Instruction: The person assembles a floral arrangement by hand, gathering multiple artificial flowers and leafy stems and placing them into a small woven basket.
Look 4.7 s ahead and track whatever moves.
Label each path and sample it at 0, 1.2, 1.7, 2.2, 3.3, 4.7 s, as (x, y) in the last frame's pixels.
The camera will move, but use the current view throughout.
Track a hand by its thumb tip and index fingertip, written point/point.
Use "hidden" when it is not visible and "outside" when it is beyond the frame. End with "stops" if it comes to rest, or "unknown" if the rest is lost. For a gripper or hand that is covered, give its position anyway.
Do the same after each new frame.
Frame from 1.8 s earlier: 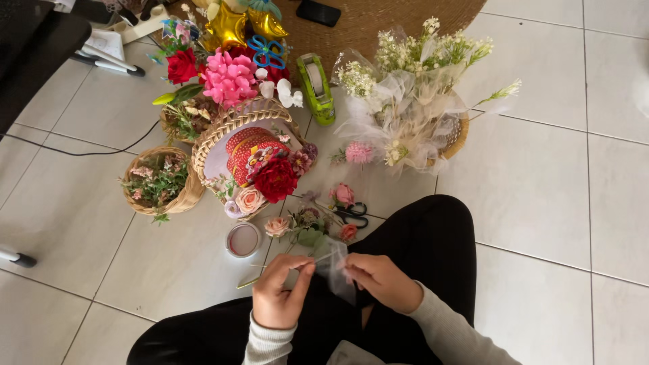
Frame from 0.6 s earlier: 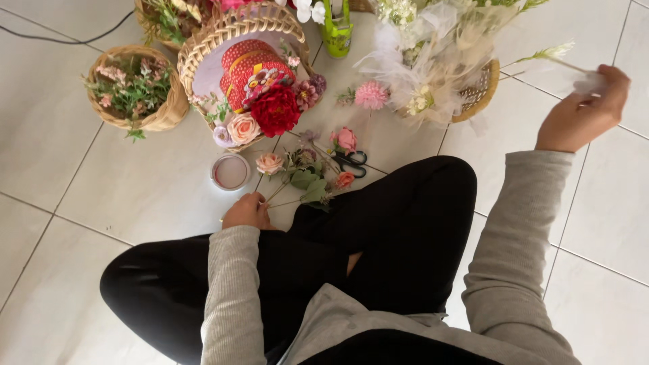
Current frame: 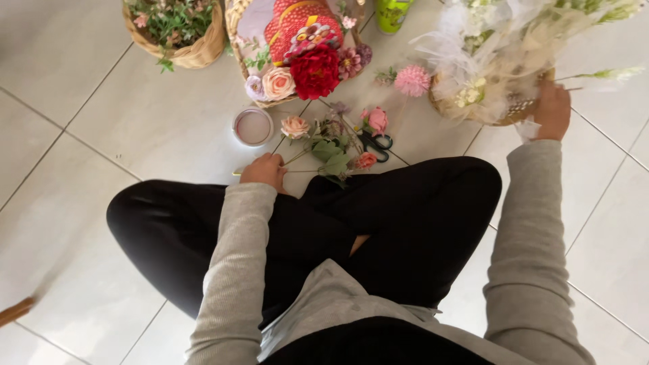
pink pompom flower: (412, 81) (412, 81) (412, 81) (412, 81) (402, 82) (576, 83)
green sprig with pale pink buds: (385, 76) (385, 76) (381, 94) (374, 125) (177, 111) (180, 116)
white tulle piece on a stick: (527, 129) (511, 129) stops
left hand: (286, 177)/(281, 173) (305, 146)/(307, 136) (306, 155)/(308, 137) (339, 155)/(331, 113) (184, 107)/(192, 110) (190, 111)/(197, 113)
right hand: (525, 101)/(545, 67) (375, 108)/(373, 98) (387, 86)/(383, 78) (388, 127)/(385, 116) (393, 99)/(412, 90) (589, 110)/(599, 91)

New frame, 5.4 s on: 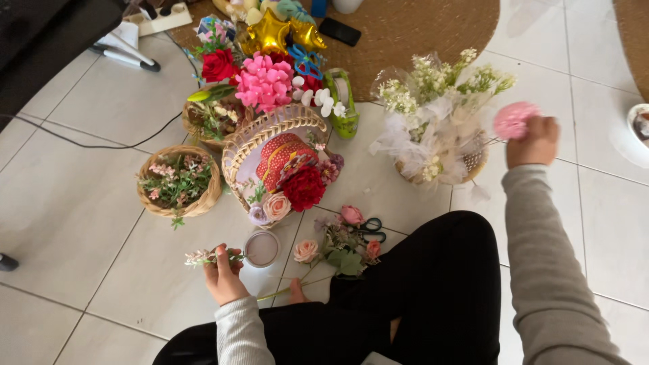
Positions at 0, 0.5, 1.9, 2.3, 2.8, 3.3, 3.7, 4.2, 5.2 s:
pink pompom flower: (515, 121) (480, 155) stops
dusty pink rose: (351, 215) (351, 215) (351, 215) (351, 215) (351, 215) (351, 215) (346, 217) (363, 206) (463, 165)
green sprig with pale pink buds: (208, 258) (233, 251) (536, 170) (532, 165) (495, 157) hidden hidden hidden hidden
left hand: (220, 254)/(226, 253) (256, 254)/(246, 250) (331, 260)/(333, 257) (332, 260)/(337, 251) (335, 257)/(338, 252) (311, 251)/(309, 248) (307, 254)/(303, 245) (312, 270)/(311, 263) (314, 275)/(304, 259)
right hand: (531, 144)/(528, 129) (469, 186)/(483, 173) (534, 179)/(555, 183) (532, 172)/(550, 176) (496, 161)/(510, 157) (487, 174)/(494, 161) (347, 225)/(353, 204) (360, 226)/(368, 207) (457, 177)/(463, 168)

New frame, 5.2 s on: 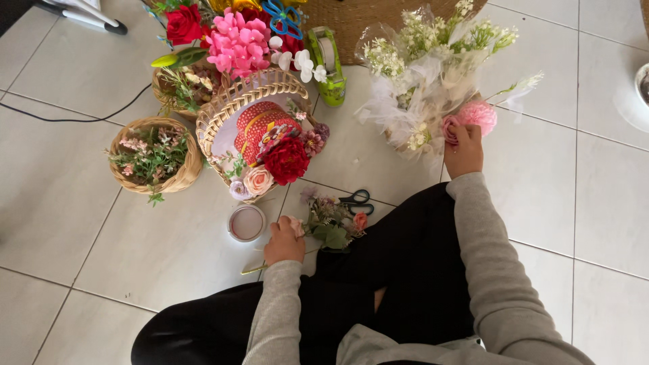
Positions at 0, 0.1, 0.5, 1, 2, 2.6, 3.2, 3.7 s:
dusty pink rose: (452, 130) (450, 133) (466, 141) stops
peach rose with stem: (294, 226) (295, 226) (304, 213) (396, 160) (607, 113) (359, 247) (329, 249) hidden
left hand: (299, 245)/(289, 230) (299, 243)/(288, 229) (315, 235)/(305, 221) (336, 232)/(316, 205) (328, 230)/(320, 208) (365, 257)/(355, 218) (339, 251)/(333, 226) (341, 262)/(334, 245)
right hand: (445, 142)/(452, 133) (445, 143)/(452, 132) (366, 218)/(373, 197) (398, 177)/(403, 160) (612, 122)/(596, 131) (356, 249)/(349, 243) (444, 150)/(446, 139) (488, 122)/(508, 127)

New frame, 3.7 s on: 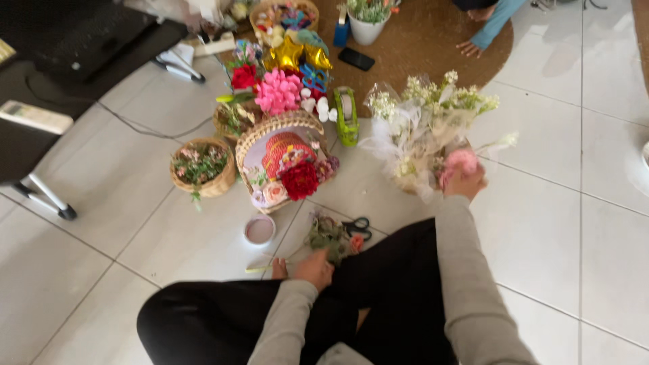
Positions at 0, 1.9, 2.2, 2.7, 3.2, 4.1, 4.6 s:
pink pompom flower: (461, 162) (362, 162) (322, 186) stops
dusty pink rose: (447, 178) (365, 191) (345, 215) (348, 220) (332, 217) stops
leafy bunch of purple and white flowers: (328, 235) (328, 235) (324, 228) (312, 236) (316, 229) (337, 220) (297, 199)
left hand: (334, 269)/(330, 254) (276, 225)/(268, 221) (313, 247)/(309, 237) (293, 250)/(294, 248) (295, 248)/(298, 246) (327, 235)/(326, 232) (317, 223)/(315, 211)
right hand: (466, 160)/(485, 166) (382, 173)/(376, 156) (344, 201)/(351, 192) (351, 230)/(349, 215) (358, 218)/(355, 213) (348, 230)/(370, 224) (324, 231)/(319, 225)

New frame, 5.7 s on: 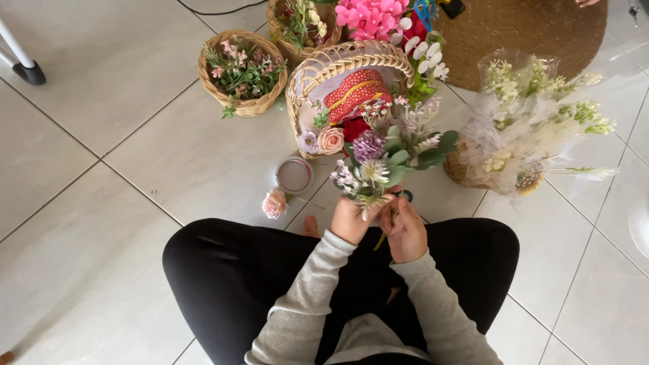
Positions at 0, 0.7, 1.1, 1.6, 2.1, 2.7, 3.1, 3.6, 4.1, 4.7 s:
leafy bunch of purple and white flowers: (385, 157) (395, 160) (378, 149) (374, 151) (374, 150) (369, 137) (386, 134) (418, 168) (377, 226) (421, 238)
left hand: (399, 200)/(390, 205) (383, 199)/(376, 193) (370, 193)/(363, 188) (360, 189)/(352, 186) (362, 188)/(348, 187) (354, 181)/(344, 178) (359, 178)/(351, 176) (412, 214)/(395, 224) (367, 274)/(358, 275) (353, 268)/(346, 262)
right hand: (405, 200)/(389, 218) (408, 208)/(386, 233) (397, 209)/(382, 234) (382, 215)/(378, 240) (378, 214)/(377, 222) (374, 202)/(367, 213) (390, 204)/(383, 214) (410, 221)/(403, 237) (376, 291)/(369, 300) (444, 340)/(449, 351)

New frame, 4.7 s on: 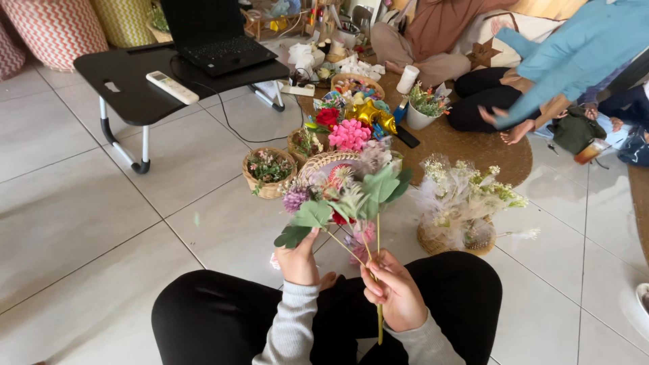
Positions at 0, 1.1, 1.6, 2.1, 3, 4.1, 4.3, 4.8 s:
leafy bunch of purple and white flowers: (345, 195) hidden (322, 292) (443, 219) (378, 191) (382, 201) (385, 201) (352, 199)
left hand: (317, 231)/(313, 226) (381, 301)/(369, 303) (331, 271)/(337, 274) (371, 248)/(373, 245) (357, 204)/(347, 193) (357, 214)/(352, 202) (357, 226)/(358, 209) (349, 214)/(352, 208)

